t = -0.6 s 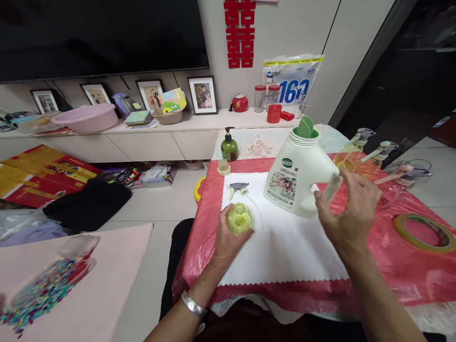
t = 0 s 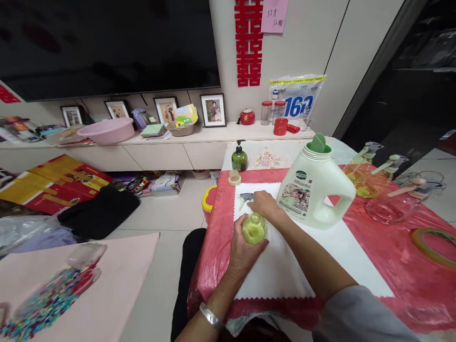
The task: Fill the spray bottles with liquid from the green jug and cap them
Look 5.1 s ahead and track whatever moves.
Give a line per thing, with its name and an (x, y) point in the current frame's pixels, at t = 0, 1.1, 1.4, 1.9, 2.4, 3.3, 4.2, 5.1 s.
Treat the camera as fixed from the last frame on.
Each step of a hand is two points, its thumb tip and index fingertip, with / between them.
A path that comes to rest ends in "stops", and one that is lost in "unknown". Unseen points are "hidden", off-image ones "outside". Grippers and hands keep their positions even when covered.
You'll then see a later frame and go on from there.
gray and green trigger spray head: (247, 198) (272, 199) (269, 208) (267, 206) (265, 210) (259, 214) (254, 215) (250, 213)
left hand: (263, 241)/(245, 216) (267, 240)/(247, 215) (270, 239)/(247, 215) (270, 240)/(247, 213) (270, 239)/(246, 214) (256, 239)/(247, 213) (256, 221)/(252, 213) (252, 221)/(249, 213)
right hand: (247, 202)/(252, 196) (265, 208)/(264, 206) (262, 216)/(258, 210) (262, 214)/(256, 212) (262, 217)/(257, 217) (262, 220)/(253, 213) (257, 226)/(256, 213) (258, 223)/(257, 214)

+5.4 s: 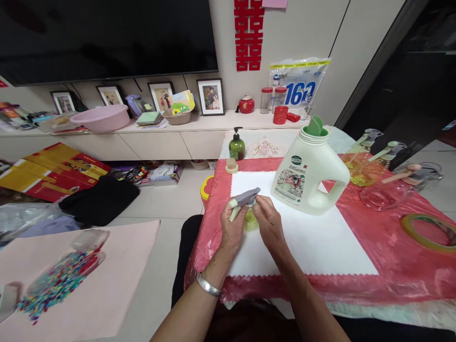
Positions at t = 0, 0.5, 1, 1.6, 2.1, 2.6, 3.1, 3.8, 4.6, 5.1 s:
yellow translucent spray bottle: (250, 219) (249, 220) (250, 220) (249, 220) (249, 220) (249, 219) (249, 220) (250, 217) (302, 219) (397, 223)
gray and green trigger spray head: (245, 199) (245, 198) (245, 198) (244, 198) (245, 198) (244, 199) (244, 199) (247, 198) (340, 195) (447, 201)
left hand: (248, 203)/(244, 198) (246, 205)/(242, 199) (246, 203)/(243, 197) (245, 203)/(241, 197) (244, 203)/(242, 198) (244, 203)/(242, 198) (244, 203)/(241, 199) (242, 216)/(240, 205) (241, 220)/(236, 211) (242, 222)/(237, 213)
right hand: (254, 205)/(250, 198) (251, 207)/(249, 198) (250, 207)/(249, 201) (248, 207)/(248, 200) (246, 207)/(249, 203) (247, 207)/(247, 204) (246, 207)/(249, 204) (243, 222)/(254, 199) (293, 223)/(306, 204) (384, 219)/(402, 211)

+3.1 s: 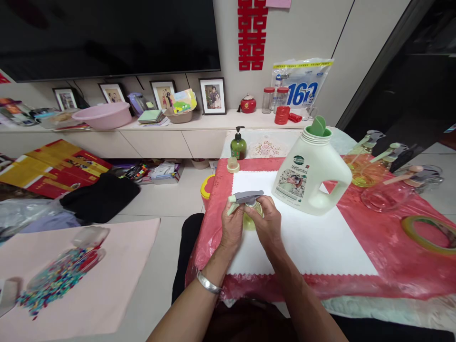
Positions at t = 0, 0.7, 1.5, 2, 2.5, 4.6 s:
yellow translucent spray bottle: (250, 219) (251, 215) (301, 218) (396, 224) (397, 223) (390, 221)
gray and green trigger spray head: (247, 198) (250, 197) (333, 195) (440, 203) (438, 204) hidden
dark green pump bottle: (239, 147) (239, 147) (239, 147) (239, 147) (239, 147) (249, 183)
black pump head: (239, 129) (239, 129) (239, 129) (239, 129) (239, 129) (247, 155)
left hand: (246, 201)/(243, 198) (243, 215)/(241, 204) (243, 219)/(238, 210) (243, 220)/(238, 211) (245, 221)/(239, 213) (252, 169)/(248, 164)
right hand: (248, 206)/(250, 203) (245, 220)/(255, 198) (294, 223)/(307, 204) (385, 220)/(403, 212) (388, 220)/(409, 214) (381, 218)/(367, 206)

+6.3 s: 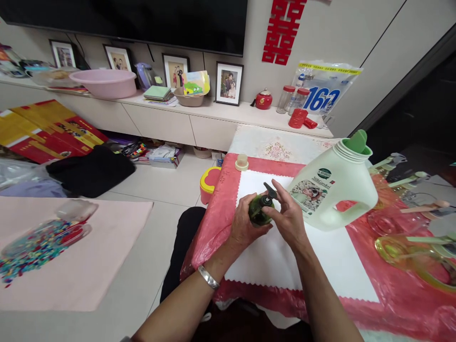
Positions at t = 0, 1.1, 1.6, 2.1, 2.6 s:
black pump head: (270, 193) (272, 195) (274, 195) (282, 194) (304, 210)
right hand: (263, 206)/(271, 182) (264, 207)/(270, 180) (267, 206)/(273, 180) (285, 198)/(296, 174) (309, 221)/(301, 203)

